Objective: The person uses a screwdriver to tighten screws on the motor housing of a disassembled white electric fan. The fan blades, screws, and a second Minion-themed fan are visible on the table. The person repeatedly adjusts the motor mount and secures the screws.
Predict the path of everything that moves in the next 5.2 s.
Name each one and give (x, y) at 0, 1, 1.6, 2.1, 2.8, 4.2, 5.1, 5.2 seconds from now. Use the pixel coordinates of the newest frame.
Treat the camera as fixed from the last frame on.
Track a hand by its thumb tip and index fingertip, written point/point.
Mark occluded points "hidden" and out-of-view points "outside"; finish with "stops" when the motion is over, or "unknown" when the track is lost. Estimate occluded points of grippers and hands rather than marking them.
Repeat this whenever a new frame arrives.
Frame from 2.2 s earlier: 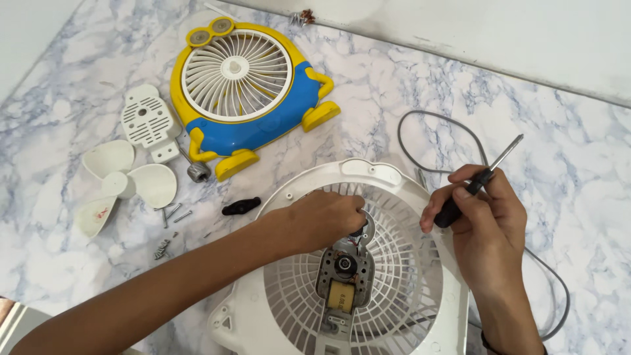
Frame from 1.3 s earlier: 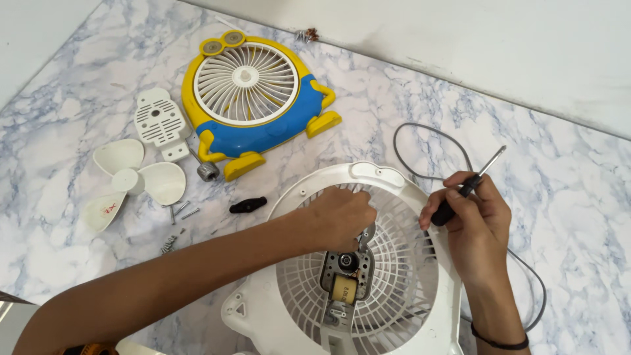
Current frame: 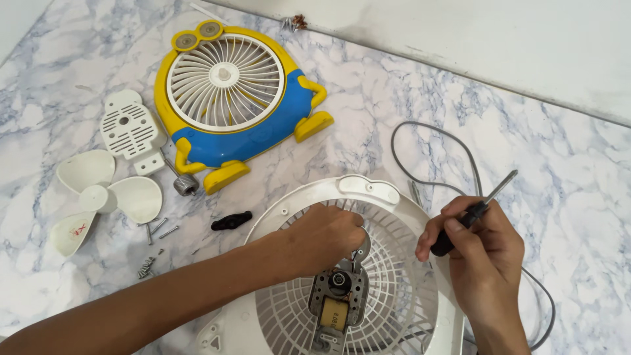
small black-handled screwdriver: (472, 215) (467, 215) (468, 216) (370, 255) (338, 256) (428, 220) (438, 206) (436, 207)
small black wired switch: hidden hidden (338, 284) (317, 289) hidden (315, 285) hidden hidden
left hand: (341, 248)/(342, 247) (347, 253)/(349, 241) (354, 258)/(349, 241) (182, 284)/(182, 270) (157, 283)/(157, 272) (258, 269)/(259, 259) (351, 252)/(379, 244) (351, 253)/(380, 246)
right hand: (454, 225)/(445, 211) (452, 222)/(444, 209) (450, 221)/(444, 214) (355, 270)/(347, 250) (334, 270)/(331, 254) (429, 233)/(428, 213) (442, 218)/(441, 199) (439, 218)/(441, 199)

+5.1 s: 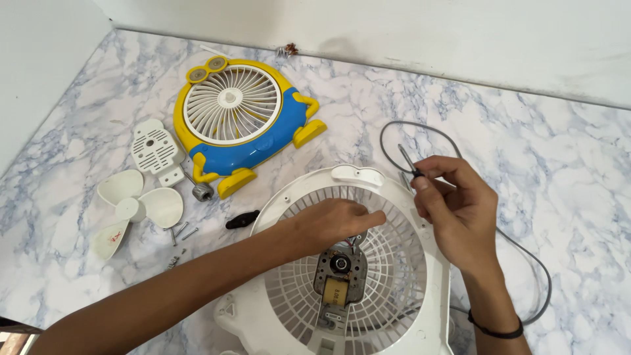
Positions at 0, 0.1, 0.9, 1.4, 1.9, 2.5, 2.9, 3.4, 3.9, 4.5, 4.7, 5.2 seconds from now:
small black-handled screwdriver: (416, 174) (415, 175) (411, 177) (409, 178) (406, 178) (404, 180) (410, 183) (419, 199) (410, 225) (387, 222) (388, 223) (392, 220)
small black wired switch: hidden hidden hidden (355, 232) (356, 231) (356, 231) (351, 233) (347, 227) (341, 230) (353, 229) (350, 229) (354, 224)
left hand: (352, 231)/(375, 220) (352, 232)/(376, 221) (347, 236)/(363, 227) (354, 228)/(361, 219) (349, 233)/(364, 222) (354, 230)/(359, 221) (350, 231)/(355, 223) (345, 229)/(353, 219) (334, 241)/(342, 229) (342, 266)/(345, 241) (339, 264)/(342, 234) (339, 270)/(345, 232)
right hand: (420, 183)/(418, 167) (419, 183)/(418, 167) (415, 186)/(412, 170) (414, 189)/(411, 173) (408, 189)/(406, 174) (408, 191)/(404, 175) (416, 194)/(412, 180) (423, 211)/(421, 195) (409, 237)/(402, 217) (387, 235)/(384, 217) (394, 241)/(389, 223) (387, 237)/(382, 216)

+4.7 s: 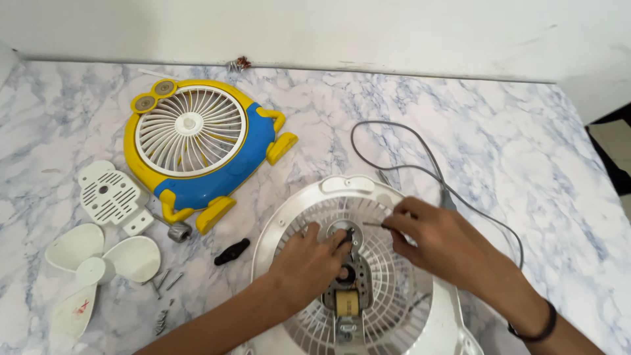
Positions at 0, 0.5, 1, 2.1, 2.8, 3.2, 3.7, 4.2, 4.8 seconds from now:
small black-handled screwdriver: (388, 226) (390, 223) (389, 224) (355, 226) hidden hidden hidden (356, 232) (363, 228)
right hand: (397, 243)/(389, 226) (388, 239)/(381, 220) (386, 238)/(380, 221) (364, 222)/(373, 218) (346, 229)/(351, 216) (365, 228)/(364, 223) (358, 230)/(355, 224) (371, 229)/(364, 215) (366, 234)/(376, 221)

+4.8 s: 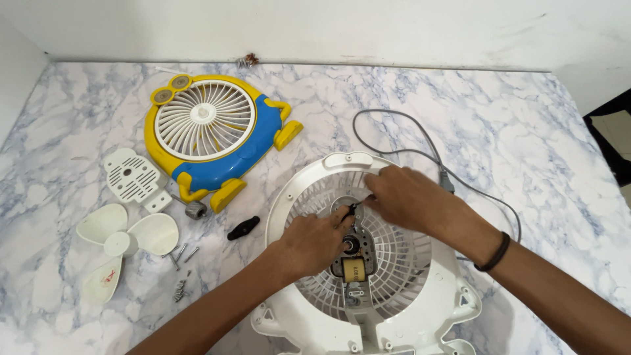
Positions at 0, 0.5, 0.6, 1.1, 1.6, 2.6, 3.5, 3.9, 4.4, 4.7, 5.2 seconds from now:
small black-handled screwdriver: (367, 199) (364, 200) (364, 200) (360, 206) (409, 162) (462, 184) (470, 191) hidden hidden hidden hidden
long black-handled screwdriver: (388, 156) (388, 156) (388, 156) (388, 156) (388, 156) (388, 156) (424, 187) (430, 188) (388, 192) (383, 193) (368, 195)
left hand: (347, 246)/(348, 217) (346, 246)/(347, 217) (345, 247)/(346, 219) (345, 248)/(347, 228) (345, 247)/(349, 226) (348, 223)/(347, 210) (346, 217)/(344, 208) (325, 248)/(348, 222) (332, 250)/(351, 217) stops
right hand: (370, 204)/(379, 192) (376, 191)/(383, 195) (368, 196)/(394, 198) (381, 195)/(388, 199) (419, 168)/(411, 165) (444, 189)/(449, 174) (435, 200)/(433, 185) (444, 196)/(442, 182) (398, 199)/(395, 186) (393, 199)/(388, 186) (394, 190)/(376, 187)

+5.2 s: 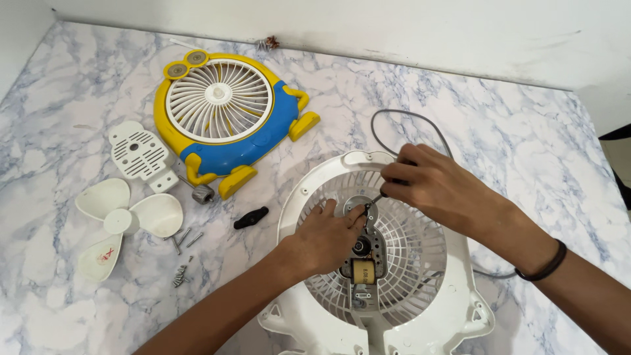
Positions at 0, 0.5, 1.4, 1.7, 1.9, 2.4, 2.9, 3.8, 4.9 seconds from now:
long black-handled screwdriver: (383, 194) (397, 194) (391, 190) (389, 196) (392, 191) (387, 194) (374, 194) (383, 194) (391, 196)
left hand: (338, 242)/(361, 214) (337, 243)/(358, 215) (344, 242)/(357, 215) (340, 247)/(355, 215) (341, 252)/(355, 215) (343, 249)/(354, 222) (342, 247)/(350, 222) (343, 248)/(357, 220) (341, 248)/(348, 232)
right hand: (411, 193)/(393, 188) (401, 197)/(411, 188) (409, 189)/(398, 187) (394, 194)/(418, 194) (397, 197)/(400, 181) (393, 182)/(406, 185) (395, 187)/(392, 187) (410, 188)/(410, 190) (396, 203)/(410, 193)

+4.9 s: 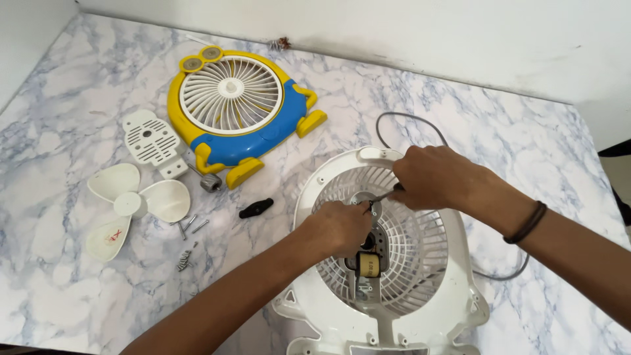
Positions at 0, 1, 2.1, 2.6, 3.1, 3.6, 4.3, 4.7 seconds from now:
long black-handled screwdriver: (396, 188) (385, 190) (377, 189) (377, 197) (392, 193) (381, 195) (393, 198) (383, 203)
white fan housing with motor: (369, 248) (366, 242) (367, 235) (365, 243) (364, 245) (361, 242) (366, 241) (366, 240)
left hand: (345, 239)/(352, 224) (341, 211)/(347, 212) (324, 191)/(325, 155) (330, 187)/(333, 156) (335, 187)/(333, 161) stops
right hand: (401, 196)/(414, 187) (408, 183)/(402, 182) (404, 183)/(406, 185) (399, 190)/(409, 195) (413, 187)/(403, 178) (408, 189)/(414, 189) (396, 202)/(408, 193) (384, 209)/(393, 201)

